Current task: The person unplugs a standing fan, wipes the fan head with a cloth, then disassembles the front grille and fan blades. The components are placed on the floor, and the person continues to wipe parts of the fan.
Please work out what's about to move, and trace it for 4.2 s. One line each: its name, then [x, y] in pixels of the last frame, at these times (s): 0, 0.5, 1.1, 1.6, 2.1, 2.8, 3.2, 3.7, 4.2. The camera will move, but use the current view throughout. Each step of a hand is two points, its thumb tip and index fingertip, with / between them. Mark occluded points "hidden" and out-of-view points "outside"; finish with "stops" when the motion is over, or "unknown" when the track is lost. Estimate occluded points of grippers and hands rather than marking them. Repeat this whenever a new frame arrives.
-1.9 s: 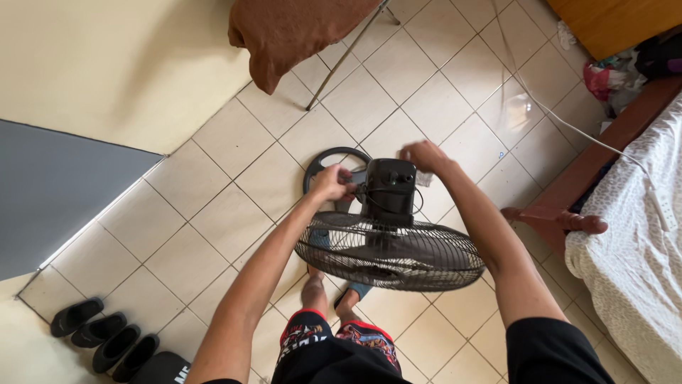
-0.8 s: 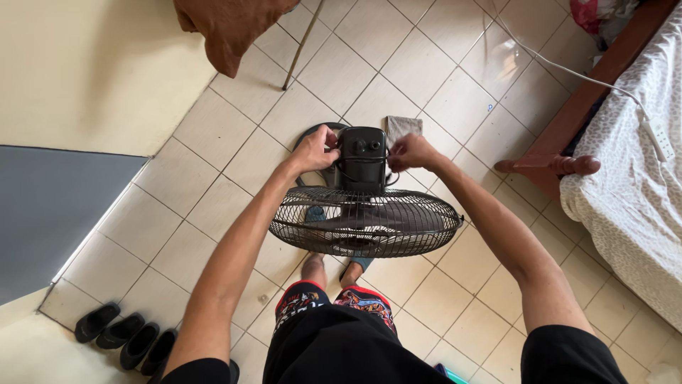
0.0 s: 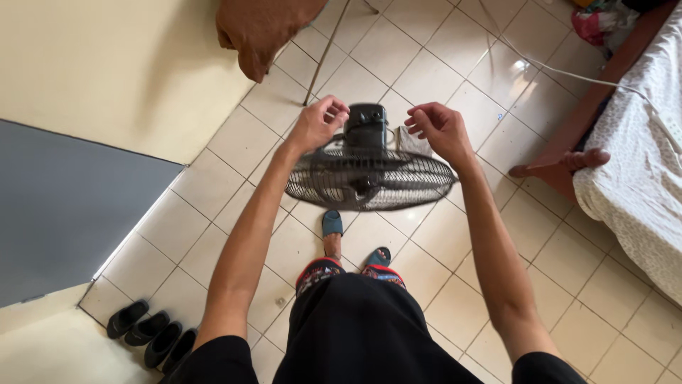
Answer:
left hand: [347, 116]/[346, 113] [266, 147]/[268, 140] [263, 170]/[269, 171] [265, 163]/[269, 163] [268, 159]/[271, 168] [264, 149]/[272, 168] [264, 150]/[264, 170] [332, 152]/[322, 139] [377, 167]/[365, 144]
right hand: [417, 114]/[412, 114] [458, 166]/[452, 154] [452, 167]/[445, 172] [454, 167]/[453, 175] [449, 168]/[450, 176] [450, 163]/[449, 172] [450, 165]/[448, 172] [450, 164]/[451, 180] [452, 167]/[452, 172]

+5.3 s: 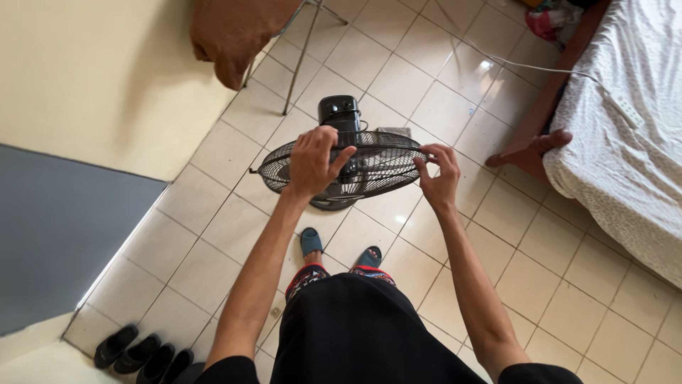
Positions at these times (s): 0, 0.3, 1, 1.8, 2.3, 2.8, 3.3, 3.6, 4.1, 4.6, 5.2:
black standing fan: [341, 162] [341, 164] [349, 156] [346, 169] [347, 136] [354, 145] [358, 153] [361, 146] [361, 149] [368, 150] [369, 149]
left hand: [352, 149]/[334, 139] [335, 153]/[329, 148] [331, 148]/[322, 130] [325, 178]/[320, 166] unknown
right hand: [417, 156]/[421, 147] [418, 147]/[421, 143] [424, 176]/[417, 178] [349, 192]/[339, 191] [340, 189]/[339, 187] [351, 191]/[348, 188] [358, 190]/[361, 186] [359, 187]/[361, 186] [360, 188]/[361, 187] [385, 188]/[383, 180] [381, 187]/[386, 180]

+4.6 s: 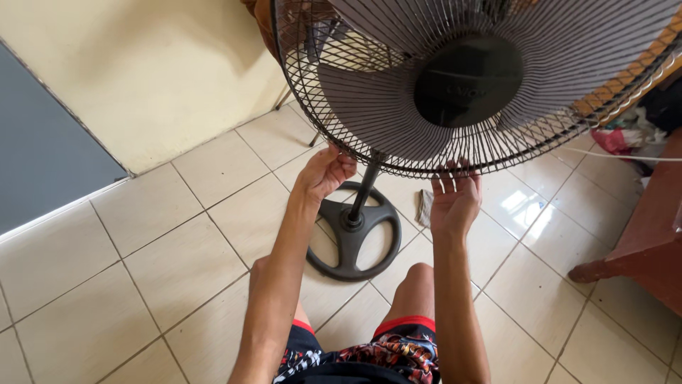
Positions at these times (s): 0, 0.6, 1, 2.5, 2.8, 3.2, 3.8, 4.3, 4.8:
black standing fan: [460, 83] [464, 81] [473, 76] [470, 57] [463, 54] [465, 60] [466, 67] [439, 75] [411, 75]
left hand: [334, 144]/[344, 147] [330, 130]/[348, 134] [333, 139]/[345, 137] [335, 124]/[356, 142] [332, 122]/[353, 139] [332, 125]/[351, 140] [309, 128]/[344, 132] [303, 125]/[340, 114] [299, 87]/[337, 70]
right hand: [468, 176]/[468, 161] [459, 176]/[471, 164] [449, 189]/[474, 167] [452, 180]/[472, 164] [484, 178]/[476, 171] [482, 177]/[479, 171] [505, 171]/[498, 163] [486, 202]/[477, 182] [440, 199]/[442, 183]

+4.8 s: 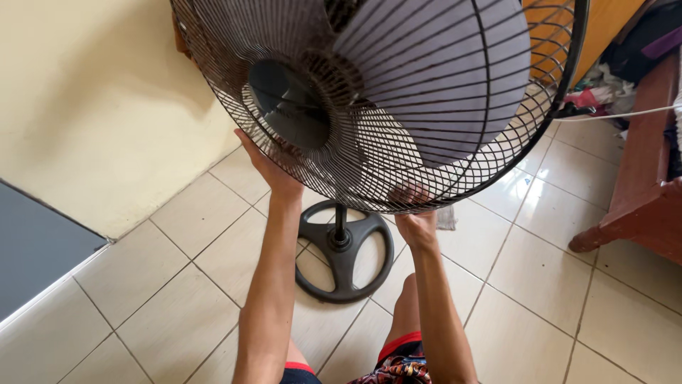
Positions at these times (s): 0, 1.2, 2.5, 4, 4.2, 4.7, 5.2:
black standing fan: [341, 98] [321, 104] [381, 135] [371, 89] [406, 93] [414, 88] [416, 88]
left hand: [234, 134]/[271, 108] [294, 127]/[278, 80] [531, 79]/[551, 22] [236, 178]/[228, 170] [285, 178]/[296, 171] [302, 190]/[321, 186] [302, 189]/[314, 197]
right hand: [400, 209]/[399, 193] [366, 224]/[371, 216] [366, 224]/[367, 214] [432, 194]/[434, 190] [440, 177]/[451, 172] [446, 165]/[449, 163] [445, 165]/[448, 163]

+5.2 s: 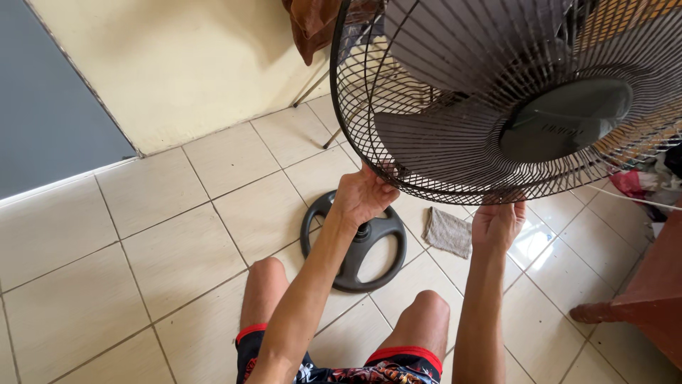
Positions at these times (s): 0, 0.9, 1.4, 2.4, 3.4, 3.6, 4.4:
black standing fan: [520, 101] [521, 107] [519, 103] [528, 104] [536, 84] [536, 77] outside
left hand: [368, 159]/[376, 171] [352, 157]/[382, 157] [359, 152]/[374, 157] [369, 156]/[389, 145] [389, 91]/[343, 56] [386, 78]/[343, 48] outside
right hand: [509, 190]/[513, 188] [512, 190]/[516, 190] [510, 192]/[514, 192] [537, 176]/[540, 170] outside outside outside

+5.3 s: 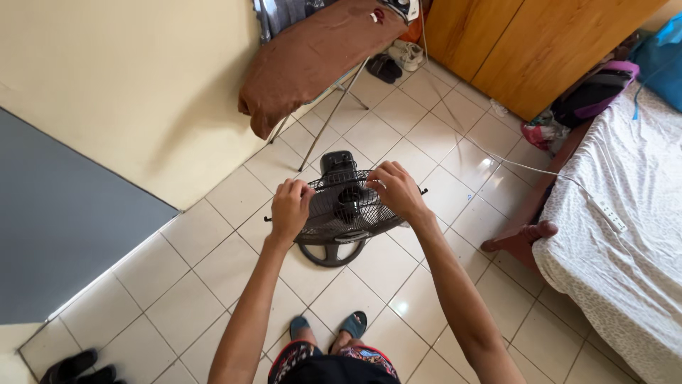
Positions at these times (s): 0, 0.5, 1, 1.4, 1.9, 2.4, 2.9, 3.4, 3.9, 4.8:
left hand: [316, 190]/[309, 189] [335, 179]/[331, 178] [336, 175]/[333, 171] [341, 193]/[334, 167] [341, 173]/[334, 172] [270, 203]/[275, 193] [276, 208]/[274, 200] [270, 212]/[271, 209] [275, 211]/[272, 208] [275, 205]/[273, 208]
right hand: [369, 183]/[371, 181] [364, 173]/[365, 174] [349, 180]/[351, 170] [351, 174]/[353, 174] [371, 152]/[369, 151] [442, 201]/[438, 189] [429, 194]/[429, 202] [432, 194]/[430, 201] [430, 195]/[426, 200] [435, 206]/[420, 211]

